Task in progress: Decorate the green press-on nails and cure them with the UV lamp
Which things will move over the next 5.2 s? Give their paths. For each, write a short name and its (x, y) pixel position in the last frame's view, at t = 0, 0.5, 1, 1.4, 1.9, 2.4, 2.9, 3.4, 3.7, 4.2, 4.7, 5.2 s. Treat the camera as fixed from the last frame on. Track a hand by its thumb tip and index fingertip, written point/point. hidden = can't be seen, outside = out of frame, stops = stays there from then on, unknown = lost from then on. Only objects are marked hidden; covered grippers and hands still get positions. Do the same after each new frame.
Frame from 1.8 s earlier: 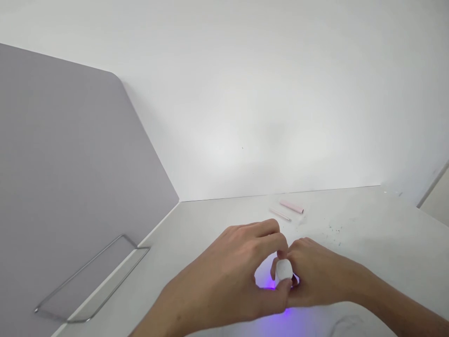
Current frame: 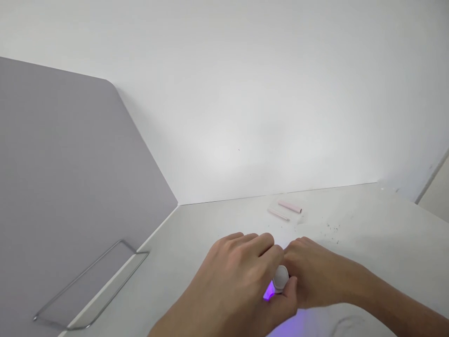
left hand: (270, 273)/(264, 285) (262, 291)/(266, 286) (261, 290)/(270, 288) (253, 291)/(293, 295) (258, 299)/(288, 292) (259, 297)/(293, 290) (267, 280)/(264, 284) (265, 288)/(275, 285) (256, 281)/(289, 296) (269, 289)/(277, 279) (268, 280)/(264, 285) (264, 296)/(271, 288)
right hand: (289, 289)/(301, 286) (281, 295)/(298, 291) (279, 294)/(300, 286) (280, 297)/(293, 291) (278, 297)/(288, 291) (280, 294)/(294, 290) (287, 290)/(301, 286) (282, 295)/(303, 286) (281, 299)/(296, 292) (282, 295)/(300, 290) (286, 290)/(300, 293) (281, 295)/(302, 287)

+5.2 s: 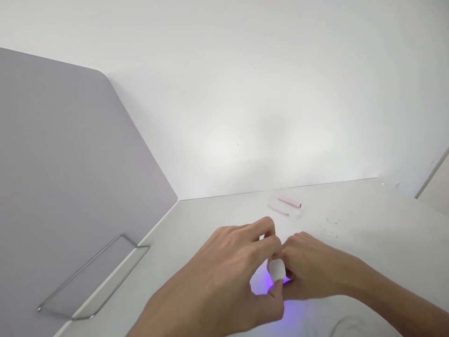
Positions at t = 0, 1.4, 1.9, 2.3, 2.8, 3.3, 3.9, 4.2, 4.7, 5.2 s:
left hand: (260, 288)/(267, 280) (253, 279)/(283, 286) (251, 288)/(276, 275) (253, 286)/(280, 279) (265, 267)/(252, 277) (252, 290)/(276, 285) (266, 278)/(261, 276) (256, 282)/(263, 279) (261, 277)/(264, 280) (252, 274)/(283, 287)
right hand: (279, 287)/(300, 279) (278, 285)/(291, 282) (279, 288)/(294, 280) (277, 288)/(290, 285) (284, 282)/(298, 281) (282, 286)/(294, 278) (282, 287)/(298, 281) (282, 288)/(297, 279) (280, 287)/(300, 278) (279, 287)/(288, 286)

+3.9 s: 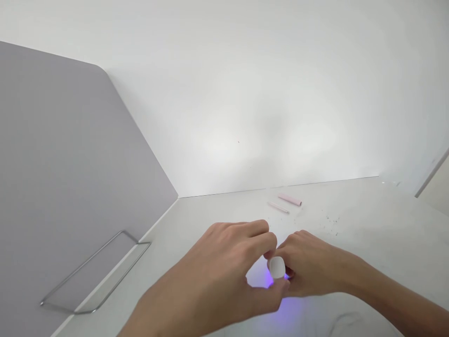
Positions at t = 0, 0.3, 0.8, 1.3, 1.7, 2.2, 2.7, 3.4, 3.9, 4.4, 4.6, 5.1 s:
left hand: (268, 273)/(263, 272) (258, 278)/(265, 275) (263, 272)/(266, 275) (254, 269)/(285, 283) (269, 268)/(258, 274) (250, 281)/(283, 281) (266, 275)/(263, 277) (263, 273)/(258, 277) (252, 280)/(279, 278) (251, 277)/(283, 277) (252, 277)/(283, 275) (260, 268)/(275, 272)
right hand: (284, 283)/(299, 277) (284, 284)/(299, 275) (282, 283)/(302, 274) (280, 283)/(290, 282) (282, 280)/(301, 274) (283, 284)/(295, 280) (284, 281)/(300, 275) (289, 277)/(300, 275) (281, 282)/(293, 278) (279, 284)/(297, 281) (281, 284)/(297, 278) (279, 286)/(284, 280)

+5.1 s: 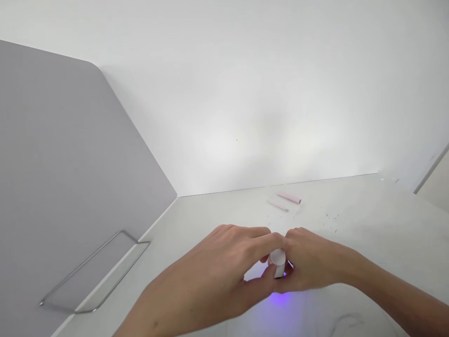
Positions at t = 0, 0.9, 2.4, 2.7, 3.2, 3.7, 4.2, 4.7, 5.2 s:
left hand: (260, 266)/(275, 271) (269, 264)/(272, 271) (307, 265)/(280, 259) (296, 258)/(290, 256) (285, 250)/(286, 256) (281, 251)/(276, 262) stops
right hand: (279, 284)/(284, 277) (278, 288)/(300, 278) (289, 283)/(302, 266) (288, 284)/(291, 273) (283, 282)/(287, 275) (288, 283)/(290, 270) (287, 283)/(288, 274) (284, 282)/(282, 281) (283, 284)/(279, 285)

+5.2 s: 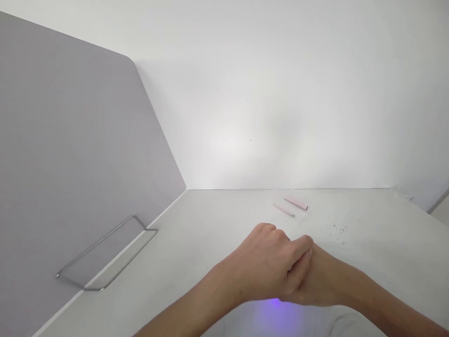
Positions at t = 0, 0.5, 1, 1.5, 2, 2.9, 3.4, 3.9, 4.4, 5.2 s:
white handheld UV lamp: hidden hidden hidden hidden hidden hidden hidden (278, 262) (264, 236) (261, 252)
left hand: (295, 253)/(293, 264) (296, 254)/(290, 265) (298, 253)/(293, 266) (297, 252)/(291, 264) (298, 251)/(289, 264) (297, 252)/(288, 264) (295, 249)/(292, 264) (278, 233)/(273, 242) (266, 210)/(264, 217) (264, 214)/(268, 223)
right hand: (295, 289)/(292, 289) (296, 290)/(297, 284) (300, 291)/(302, 283) (302, 290)/(304, 275) (299, 288)/(302, 280) (298, 288)/(297, 286) (295, 286)/(303, 281) (284, 272)/(291, 270) (285, 245)/(277, 240) (265, 291)/(262, 279)

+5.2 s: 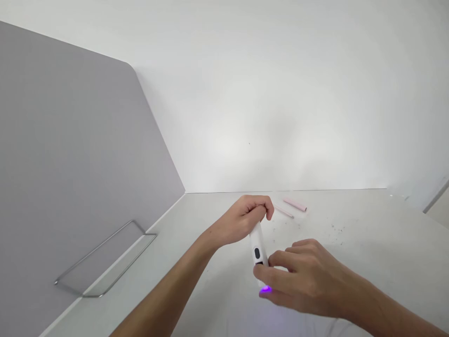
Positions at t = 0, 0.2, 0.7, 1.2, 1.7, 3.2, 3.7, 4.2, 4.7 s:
white handheld UV lamp: (258, 251) (259, 255) (258, 258) (259, 258) (259, 259) (292, 256) (287, 262) (283, 268) (281, 268)
left hand: (261, 215)/(265, 224) (263, 219)/(267, 229) (265, 219)/(268, 229) (266, 219)/(270, 229) (268, 220)/(273, 233) (295, 250)/(286, 267) (280, 265)/(277, 272) (280, 252)/(278, 268) (279, 251)/(276, 267)
right hand: (262, 287)/(259, 277) (266, 286)/(260, 286) (262, 289)/(257, 286) (260, 292)/(259, 288) (261, 291)/(258, 289) (292, 233)/(272, 238) (256, 287)/(264, 233) (294, 275)/(264, 224) (287, 276)/(263, 227)

